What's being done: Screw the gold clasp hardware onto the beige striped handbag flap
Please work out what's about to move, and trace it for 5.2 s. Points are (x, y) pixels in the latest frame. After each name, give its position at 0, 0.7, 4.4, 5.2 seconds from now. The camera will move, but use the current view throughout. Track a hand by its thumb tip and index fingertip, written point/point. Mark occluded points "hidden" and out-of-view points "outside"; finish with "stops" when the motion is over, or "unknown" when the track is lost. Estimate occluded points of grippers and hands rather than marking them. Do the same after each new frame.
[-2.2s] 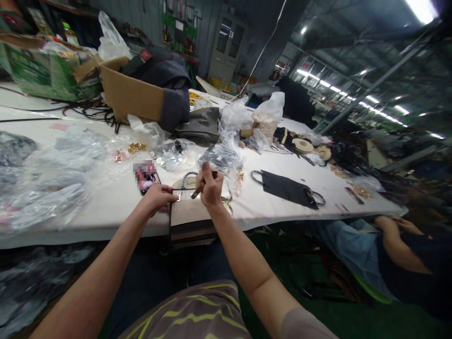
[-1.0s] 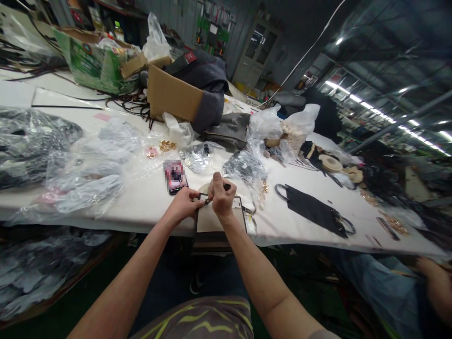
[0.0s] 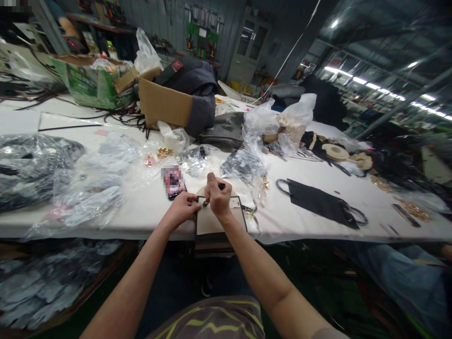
dark metal screwdriver tool: (214, 195) (218, 196) (257, 197) (277, 208)
left hand: (205, 207)/(201, 208) (206, 207)/(204, 208) (203, 205)/(200, 202) (201, 205)/(205, 197)
right hand: (211, 175)/(213, 195) (220, 175)/(218, 194) (248, 166)/(257, 181) unknown

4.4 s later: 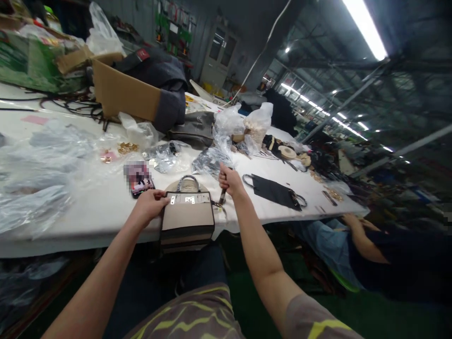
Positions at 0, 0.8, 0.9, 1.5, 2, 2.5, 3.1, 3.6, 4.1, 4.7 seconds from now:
beige striped handbag: (187, 218) (187, 216) (184, 216) (190, 217) (189, 222) stops
dark metal screwdriver tool: (223, 191) (240, 201) stops
left hand: (170, 202)/(168, 200) (168, 202)/(172, 194) (168, 202)/(174, 195) (183, 197)/(177, 187) (192, 207)/(189, 194) (198, 206)/(198, 196) stops

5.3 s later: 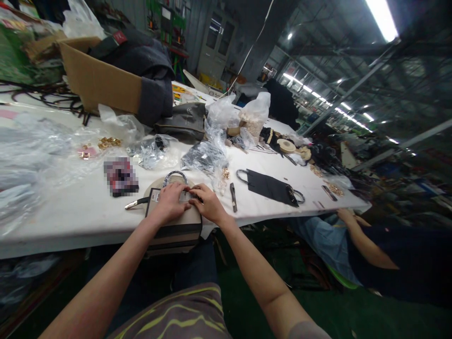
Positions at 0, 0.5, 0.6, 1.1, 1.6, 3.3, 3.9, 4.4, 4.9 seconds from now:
dark metal screwdriver tool: (233, 197) (233, 197) (233, 197) (233, 196) (237, 195) hidden (201, 176) (198, 185) (199, 183)
right hand: (191, 200)/(186, 193) (191, 199)/(187, 193) (190, 200)/(187, 194) (224, 186)/(233, 184) (230, 192)/(233, 187) unknown

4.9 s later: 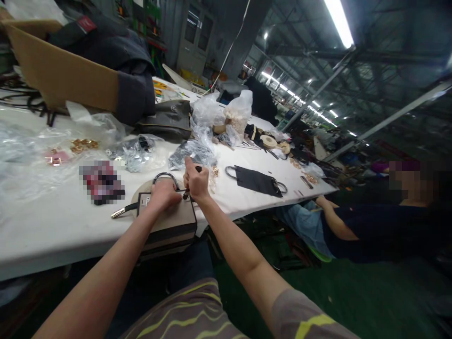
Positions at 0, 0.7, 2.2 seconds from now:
dark metal screwdriver tool: (191, 184) (187, 178) (203, 183)
right hand: (185, 158)/(191, 175) (181, 147)/(188, 164) (198, 155)/(207, 169)

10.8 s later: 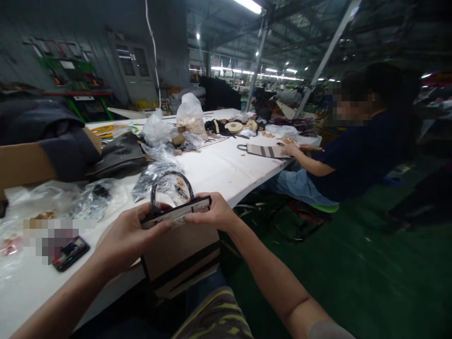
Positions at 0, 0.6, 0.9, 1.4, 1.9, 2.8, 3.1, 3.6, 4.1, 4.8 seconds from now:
beige striped handbag: (181, 248) (143, 293) (140, 257) (140, 253) (142, 252) (141, 258) stops
left hand: (177, 220)/(171, 213) (121, 292)/(117, 288) (109, 239)/(104, 241) (116, 239)/(109, 240) (113, 240)/(117, 232) (120, 244)/(122, 240) stops
right hand: (183, 222)/(184, 209) (139, 276)/(140, 262) (126, 228)/(127, 217) (132, 229)/(133, 221) (135, 228)/(141, 213) (137, 232)/(138, 215) stops

